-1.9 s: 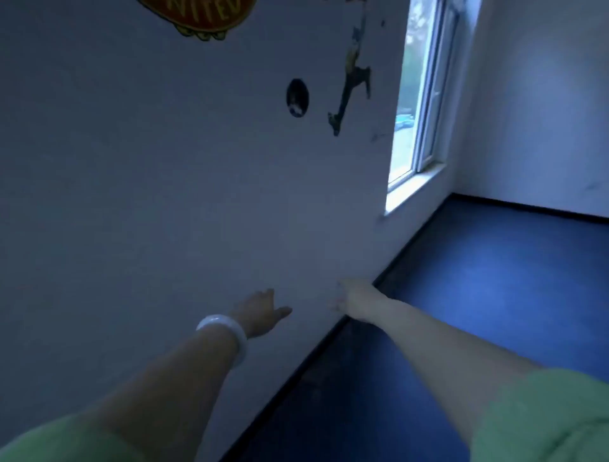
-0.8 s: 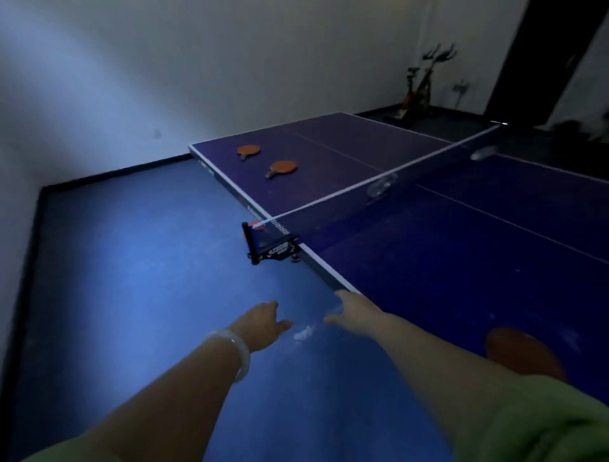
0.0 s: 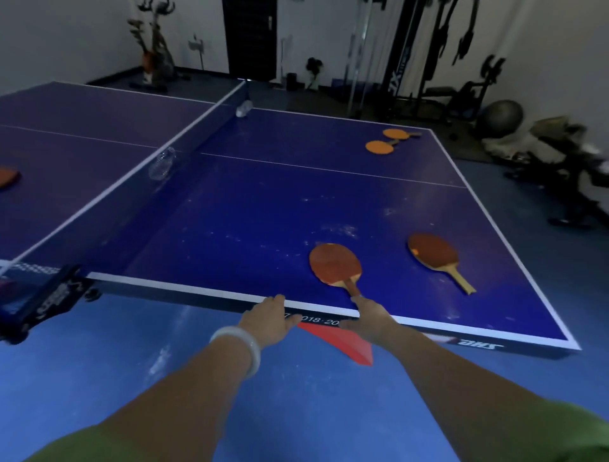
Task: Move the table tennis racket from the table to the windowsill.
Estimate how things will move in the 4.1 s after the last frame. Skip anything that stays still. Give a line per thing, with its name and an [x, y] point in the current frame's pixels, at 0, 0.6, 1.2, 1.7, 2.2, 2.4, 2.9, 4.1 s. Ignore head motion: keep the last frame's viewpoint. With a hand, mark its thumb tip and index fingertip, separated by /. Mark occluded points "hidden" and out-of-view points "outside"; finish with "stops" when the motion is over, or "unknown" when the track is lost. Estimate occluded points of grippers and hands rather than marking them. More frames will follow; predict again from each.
dark red paddle with brown handle: [336, 266] [336, 266] [336, 266] [340, 266] [383, 277] [387, 279] [384, 277] outside
dark red paddle with pale handle: [435, 253] [435, 253] [435, 253] [435, 253] [435, 252] [432, 254] [427, 258] [87, 378]
left hand: [299, 313]/[281, 299] [390, 302]/[369, 301] [378, 287]/[350, 283] [375, 291]/[350, 291] [414, 300]/[394, 305] [417, 303]/[400, 308] [409, 305]/[401, 307] outside
right hand: [340, 324]/[351, 292] [421, 302]/[425, 280] [414, 283]/[424, 269] [425, 289]/[431, 274] [453, 283]/[461, 269] [455, 286]/[458, 272] [453, 289]/[452, 286] [150, 380]/[162, 375]

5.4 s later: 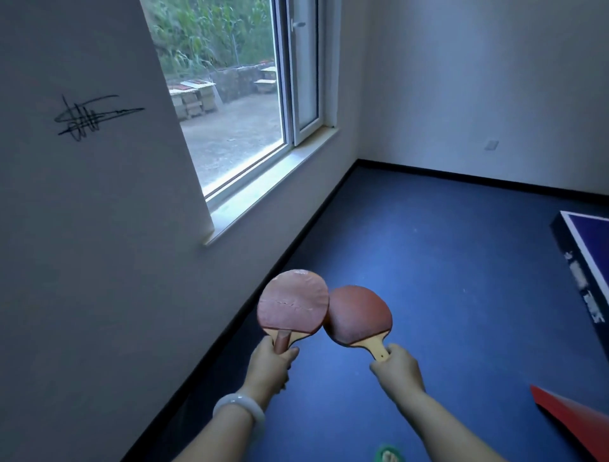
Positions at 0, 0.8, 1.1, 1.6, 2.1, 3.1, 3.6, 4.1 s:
dark red paddle with brown handle: [292, 305] [266, 211] [253, 197] [241, 194] [232, 201] [224, 205] [225, 205] [225, 200]
dark red paddle with pale handle: [359, 317] [303, 198] [282, 186] [258, 175] [242, 186] [239, 198] [240, 200] [246, 207]
left hand: [293, 351]/[281, 354] [276, 231]/[267, 233] [262, 213]/[256, 215] [254, 203]/[250, 207] [246, 208]/[242, 213] [241, 216]/[234, 219] [243, 217]/[235, 219] [241, 205]/[236, 206]
right hand: [385, 368]/[390, 364] [324, 221]/[325, 217] [299, 206]/[302, 204] [273, 192]/[273, 190] [255, 204]/[256, 202] [249, 217]/[246, 216] [251, 219]/[246, 218] [260, 202]/[258, 202]

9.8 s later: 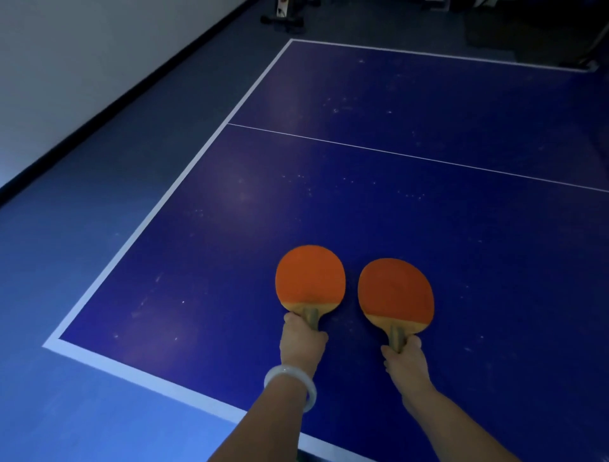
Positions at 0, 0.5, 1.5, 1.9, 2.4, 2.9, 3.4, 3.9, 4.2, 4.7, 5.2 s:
orange paddle with grey handle: [310, 282] [303, 296] hidden hidden hidden hidden hidden hidden hidden hidden hidden
orange paddle with grey handle: [396, 297] [382, 302] outside hidden hidden hidden hidden hidden hidden hidden hidden
left hand: [319, 338]/[303, 325] [315, 344]/[306, 340] outside unknown
right hand: [385, 349]/[395, 345] [379, 358]/[384, 352] outside unknown

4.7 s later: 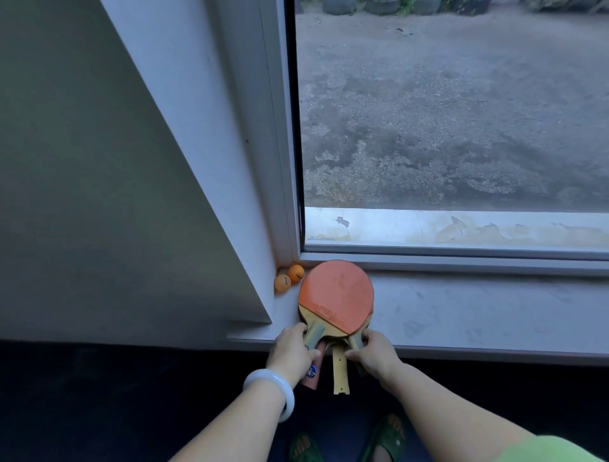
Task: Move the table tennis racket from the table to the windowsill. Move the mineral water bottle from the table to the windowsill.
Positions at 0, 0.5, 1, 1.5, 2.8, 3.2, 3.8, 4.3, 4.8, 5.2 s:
orange paddle with grey handle: [364, 321] [363, 325] [360, 332] [363, 360] hidden hidden hidden hidden hidden hidden
left hand: [317, 347]/[308, 329] [313, 351]/[305, 328] [306, 355]/[304, 334] [281, 362]/[274, 350] unknown
right hand: [347, 355]/[352, 344] [348, 359]/[352, 346] [361, 362]/[362, 346] [343, 339]/[338, 325] unknown

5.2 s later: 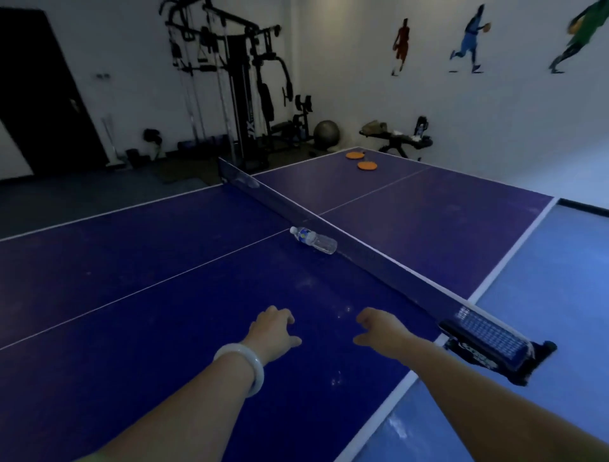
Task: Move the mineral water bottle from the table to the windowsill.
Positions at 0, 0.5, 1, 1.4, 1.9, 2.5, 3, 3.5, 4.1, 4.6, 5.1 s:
clear water bottle with blue label: [315, 240] [315, 240] [315, 240] [309, 233] [319, 248] [386, 277] outside hidden hidden hidden hidden
left hand: [302, 339]/[292, 320] [304, 293]/[287, 281] [309, 296]/[274, 280] [309, 299]/[274, 281] [310, 297]/[276, 280] [341, 299]/[332, 292] [527, 373]/[513, 358] unknown
right hand: [355, 338]/[358, 319] [334, 281]/[336, 272] [315, 249]/[319, 234] [310, 248]/[319, 233] [319, 260]/[326, 256] [375, 298]/[383, 285] [584, 401]/outside unknown

